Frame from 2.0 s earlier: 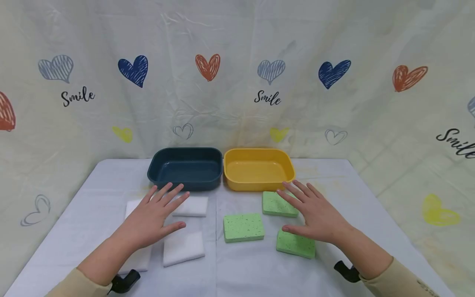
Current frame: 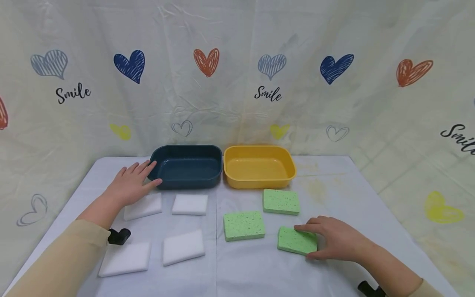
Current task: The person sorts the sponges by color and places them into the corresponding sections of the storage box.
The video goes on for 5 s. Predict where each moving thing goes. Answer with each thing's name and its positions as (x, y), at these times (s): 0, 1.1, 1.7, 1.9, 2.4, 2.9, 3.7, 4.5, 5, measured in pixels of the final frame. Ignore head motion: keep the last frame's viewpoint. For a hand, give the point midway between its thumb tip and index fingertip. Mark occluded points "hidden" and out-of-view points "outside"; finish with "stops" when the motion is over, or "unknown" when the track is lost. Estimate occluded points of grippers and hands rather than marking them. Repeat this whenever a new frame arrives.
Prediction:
green sponge: (298, 241) (297, 240) (294, 231) (292, 221) (278, 202) (252, 184) (199, 161) (180, 169) (172, 169)
right hand: (306, 245) (308, 244) (309, 235) (307, 227) (292, 209) (266, 190) (211, 164) (190, 169) (183, 169)

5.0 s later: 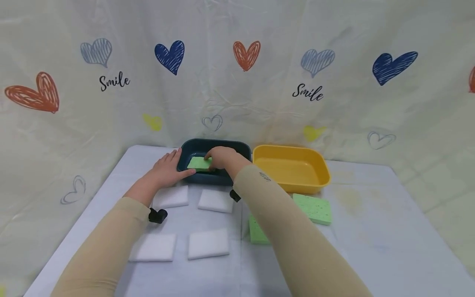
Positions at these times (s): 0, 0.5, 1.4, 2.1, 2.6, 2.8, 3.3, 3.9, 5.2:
green sponge: (312, 209) (312, 209) (312, 209) (312, 209) (317, 211) (317, 210) (320, 212) (310, 187) (235, 165)
right hand: (212, 165) (214, 158) (277, 171) (335, 205) (330, 213) (329, 215) (336, 216) (327, 192) (247, 166)

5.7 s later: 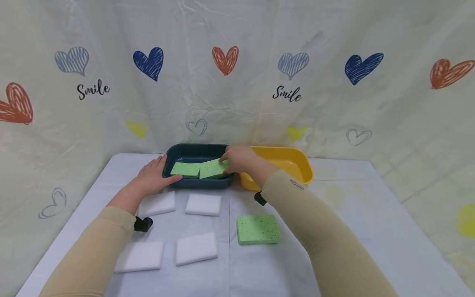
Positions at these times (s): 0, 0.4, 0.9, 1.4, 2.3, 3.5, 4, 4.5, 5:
green sponge: (215, 168) (227, 175) stops
green sponge: (258, 229) (258, 229) (258, 229) (258, 229) (259, 230) (247, 181) (217, 163) (201, 166) (198, 167)
right hand: (228, 169) (230, 166) (248, 174) (268, 203) (276, 235) (265, 187) (233, 169) (214, 169) (211, 170)

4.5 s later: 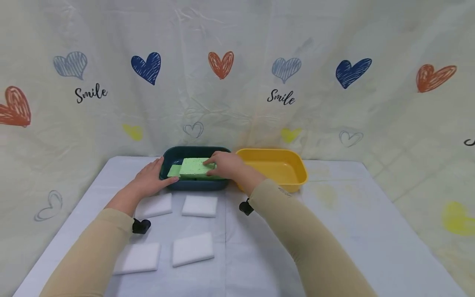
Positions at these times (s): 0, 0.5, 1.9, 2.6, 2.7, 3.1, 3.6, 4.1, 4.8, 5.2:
right hand: (210, 170) (207, 172) (284, 169) (307, 171) stops

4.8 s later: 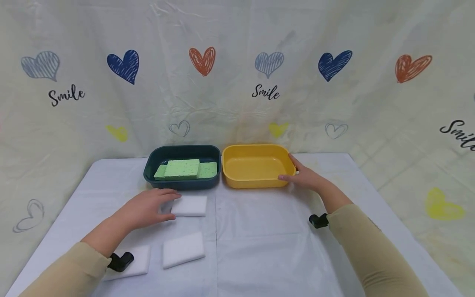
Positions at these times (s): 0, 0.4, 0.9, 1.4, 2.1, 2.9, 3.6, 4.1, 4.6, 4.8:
white sponge: (189, 205) (189, 205) (189, 206) (195, 200) (225, 177) (259, 168) (269, 168) stops
left hand: (183, 209) (186, 209) (184, 209) (189, 205) (220, 182) (258, 171) (268, 169) (268, 163) (249, 164) (235, 168)

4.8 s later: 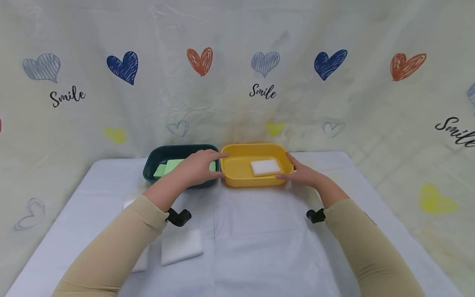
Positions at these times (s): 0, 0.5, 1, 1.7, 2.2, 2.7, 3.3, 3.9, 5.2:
white sponge: (128, 205) (128, 205) (128, 205) (139, 206) (136, 204) (146, 194) (203, 173) (237, 165) (244, 169)
left hand: (232, 167) (182, 184) (145, 200) (136, 213) (132, 210) (141, 200) (196, 176) (234, 167) (242, 166)

